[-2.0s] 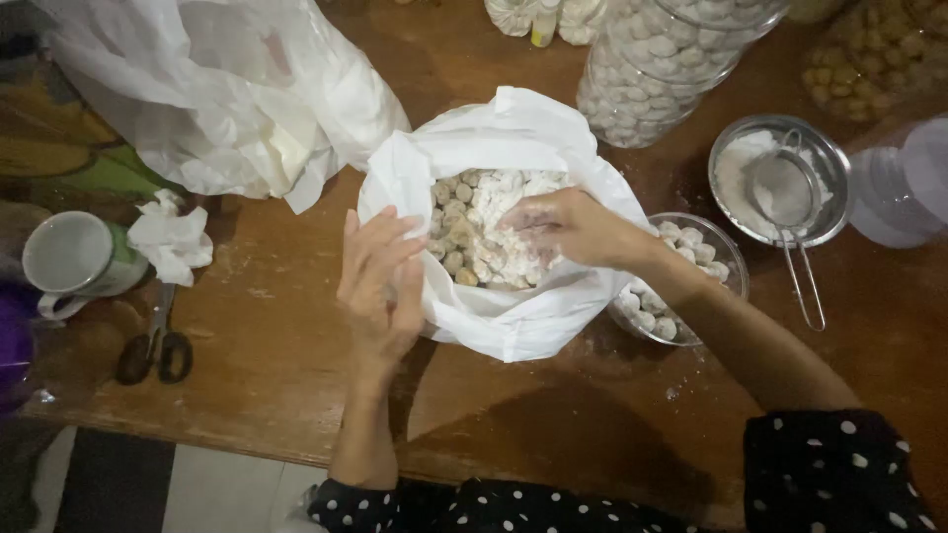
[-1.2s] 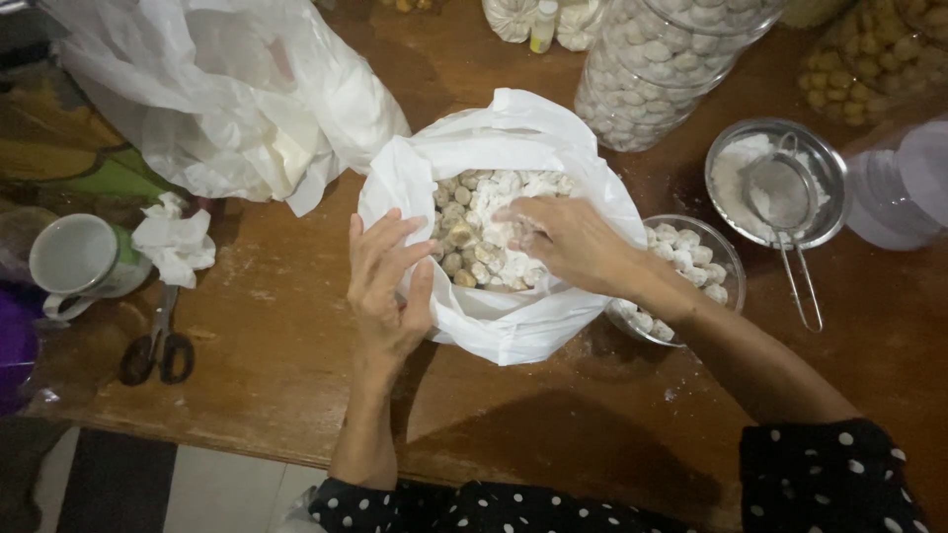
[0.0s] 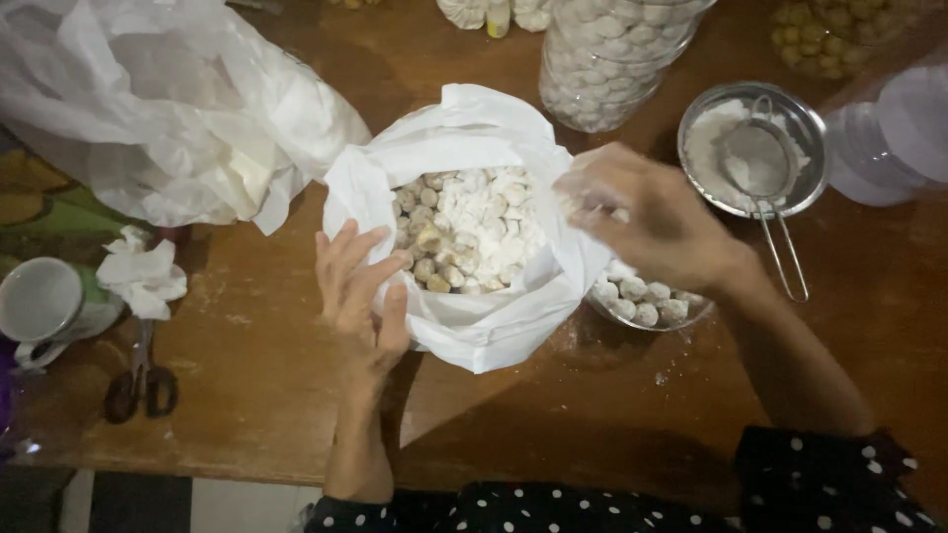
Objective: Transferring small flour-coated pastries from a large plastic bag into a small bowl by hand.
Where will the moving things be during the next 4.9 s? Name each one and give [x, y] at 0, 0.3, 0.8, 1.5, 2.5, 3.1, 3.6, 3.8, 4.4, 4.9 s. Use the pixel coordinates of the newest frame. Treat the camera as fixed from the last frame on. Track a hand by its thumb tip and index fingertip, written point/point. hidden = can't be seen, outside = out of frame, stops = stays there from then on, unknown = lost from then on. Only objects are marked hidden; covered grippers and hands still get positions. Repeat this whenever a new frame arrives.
handful of flour-coated pastries: [590, 203] [650, 220] [638, 218] hidden hidden hidden hidden hidden hidden hidden
handful of flour-coated pastries: hidden hidden hidden hidden hidden hidden hidden [499, 242] [506, 237] [617, 199]
left hand: [394, 280]/[404, 261] [405, 283]/[408, 262] [407, 277]/[414, 259] [415, 286]/[422, 268] [417, 286]/[425, 269] stops
right hand: [571, 217]/[559, 195] [657, 212]/[665, 218] [639, 225]/[645, 207] [503, 250]/[501, 249] [522, 264]/[489, 258] [500, 271]/[486, 253] [507, 255]/[476, 238] [511, 251]/[475, 243] [505, 238]/[483, 229] [601, 222]/[595, 187]

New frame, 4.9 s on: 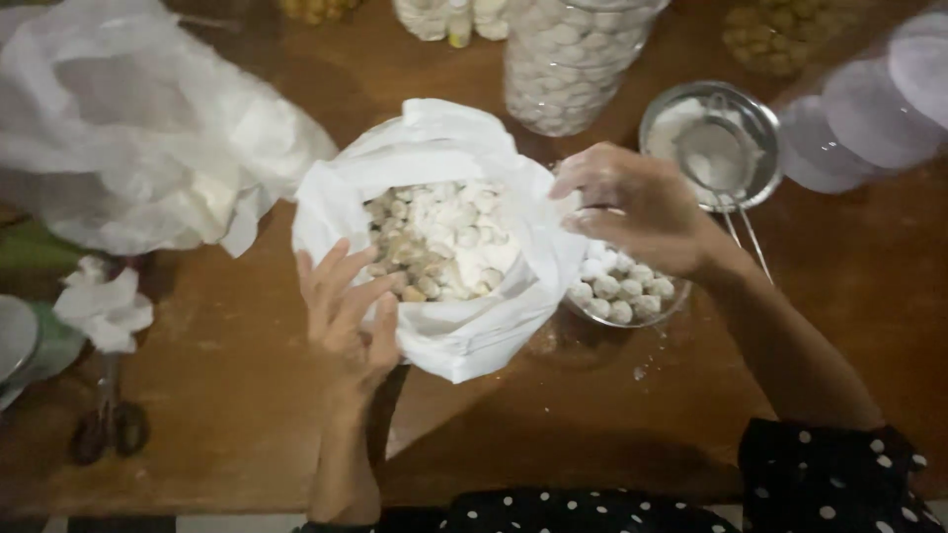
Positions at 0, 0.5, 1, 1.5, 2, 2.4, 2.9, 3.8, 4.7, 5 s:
handful of flour-coated pastries: [578, 203] [635, 216] [629, 210] hidden hidden hidden hidden hidden hidden hidden
handful of flour-coated pastries: hidden hidden hidden hidden hidden hidden [481, 276] [479, 237] [642, 208] [616, 232]
left hand: [391, 294]/[397, 284] [397, 286]/[401, 283] [399, 287]/[402, 279] [397, 300]/[408, 283] [401, 305]/[411, 289] [401, 305]/[410, 290] [402, 302]/[409, 292] [404, 299]/[413, 288] [415, 297]/[417, 292] [409, 292]/[413, 290]
right hand: [565, 226]/[556, 192] [641, 232]/[640, 209] [634, 220]/[633, 207] [572, 225]/[550, 214] [489, 281]/[475, 276] [497, 284]/[476, 285] [504, 273]/[469, 274] [474, 237]/[450, 236] [644, 224]/[645, 198] [613, 245]/[613, 225]

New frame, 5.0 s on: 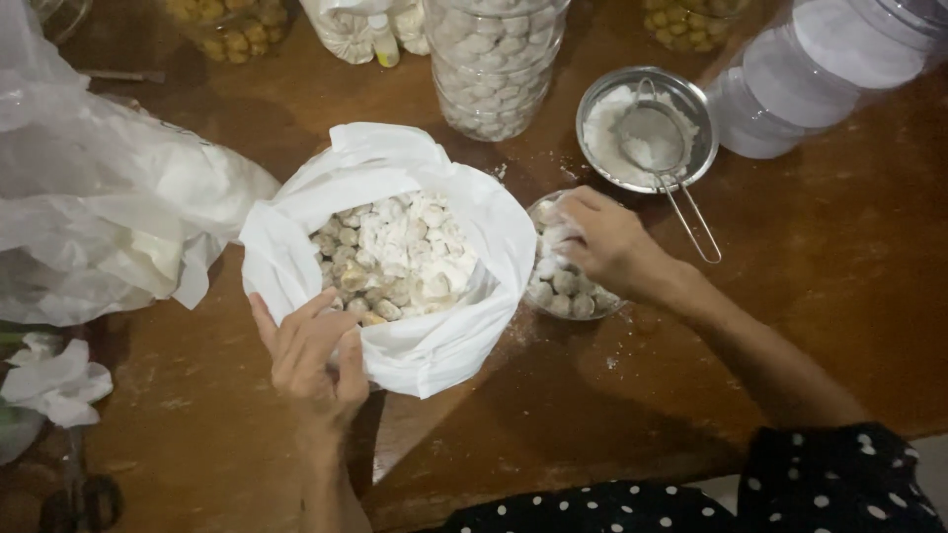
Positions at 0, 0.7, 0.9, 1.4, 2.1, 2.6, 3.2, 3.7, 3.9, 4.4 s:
white plastic bag of pastries: [390, 258] [390, 258] [389, 257] [390, 258] [382, 258] [374, 264] [375, 267] [378, 250] [364, 242] [337, 224]
left hand: [355, 325]/[361, 322] [353, 327]/[360, 322] [350, 327]/[359, 328] [351, 326]/[361, 327] [353, 326]/[356, 326] [347, 331]/[356, 323] [434, 359]/[405, 314] [394, 328]/[396, 313] [372, 305]/[370, 290] [293, 278]/[288, 269]
right hand: [560, 245]/[556, 225] [545, 229]/[533, 220] [558, 210]/[546, 205] [593, 205]/[576, 205] [569, 230]/[557, 206] [429, 244]/[415, 245] [464, 274]/[450, 276] [447, 271]/[449, 266] [413, 272]/[439, 270] [412, 237]/[388, 227]

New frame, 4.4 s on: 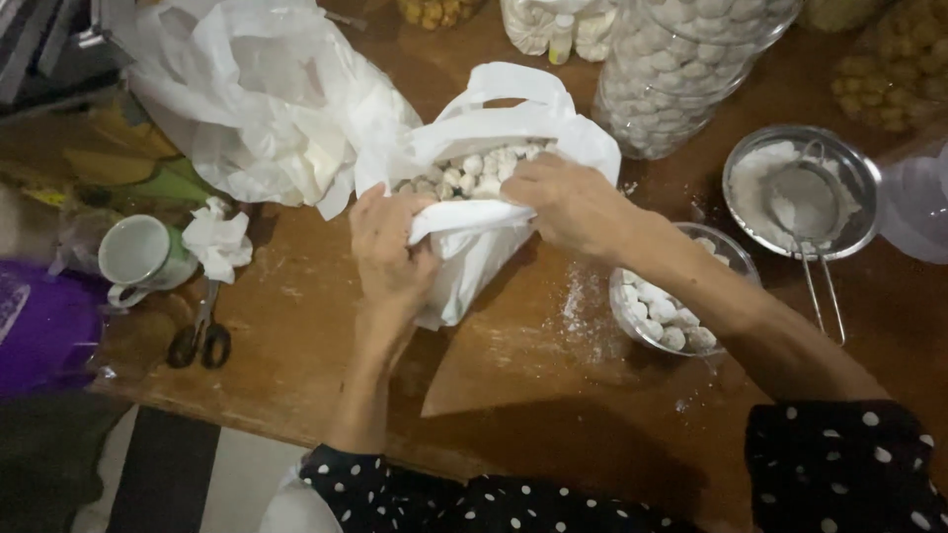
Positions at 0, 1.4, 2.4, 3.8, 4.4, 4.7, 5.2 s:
white plastic bag of pastries: [481, 185] [501, 235] [497, 231] [502, 224] stops
left hand: [435, 218]/[435, 208] [405, 231]/[407, 216] [427, 244]/[428, 230] [414, 255]/[428, 225] stops
right hand: [535, 218]/[519, 202] [527, 236]/[501, 221] [515, 243]/[496, 227] [523, 211]/[489, 192] [530, 231]/[494, 201] [516, 239]/[498, 203] [520, 237]/[504, 213]

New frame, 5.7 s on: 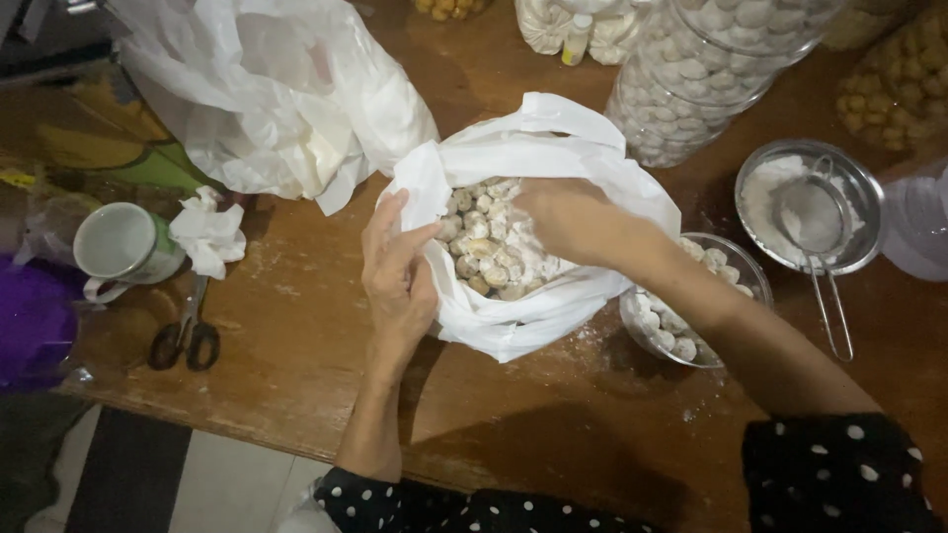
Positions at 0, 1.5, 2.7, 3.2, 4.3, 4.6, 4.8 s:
left hand: [415, 256]/[441, 230] [446, 248]/[430, 203] [450, 249]/[439, 209] stops
right hand: [545, 242]/[532, 234] [541, 266]/[515, 224] [520, 245]/[487, 222] [536, 246]/[507, 218] [510, 256]/[490, 246] [505, 252]/[479, 233] [513, 251]/[482, 229]

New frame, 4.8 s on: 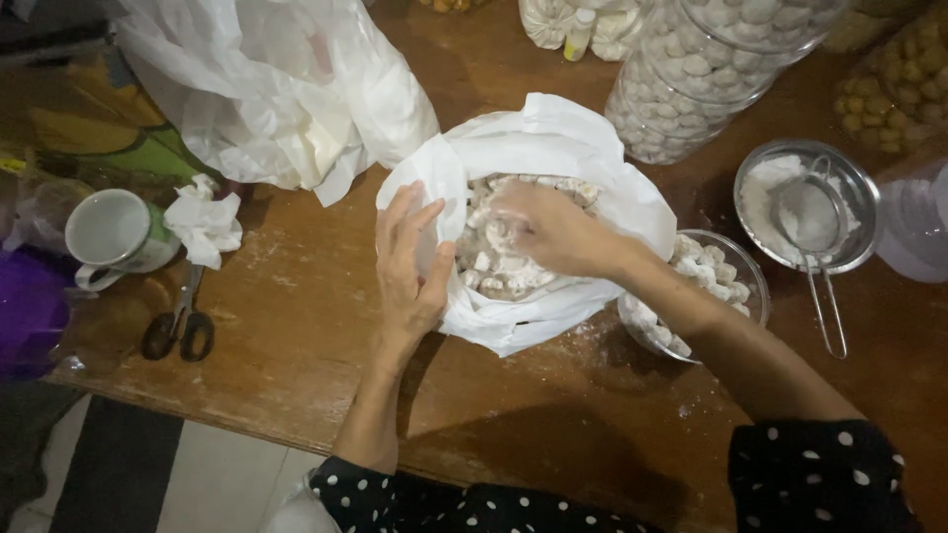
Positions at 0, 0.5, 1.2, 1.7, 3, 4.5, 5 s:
handful of flour-coated pastries: [504, 231] [525, 232] [592, 219] [725, 256] hidden hidden hidden
right hand: [513, 243]/[483, 220] [519, 242]/[504, 233] [582, 235]/[578, 219] [728, 266]/[724, 246] [713, 209]/[700, 195] [534, 236]/[507, 228] [530, 234]/[516, 223]

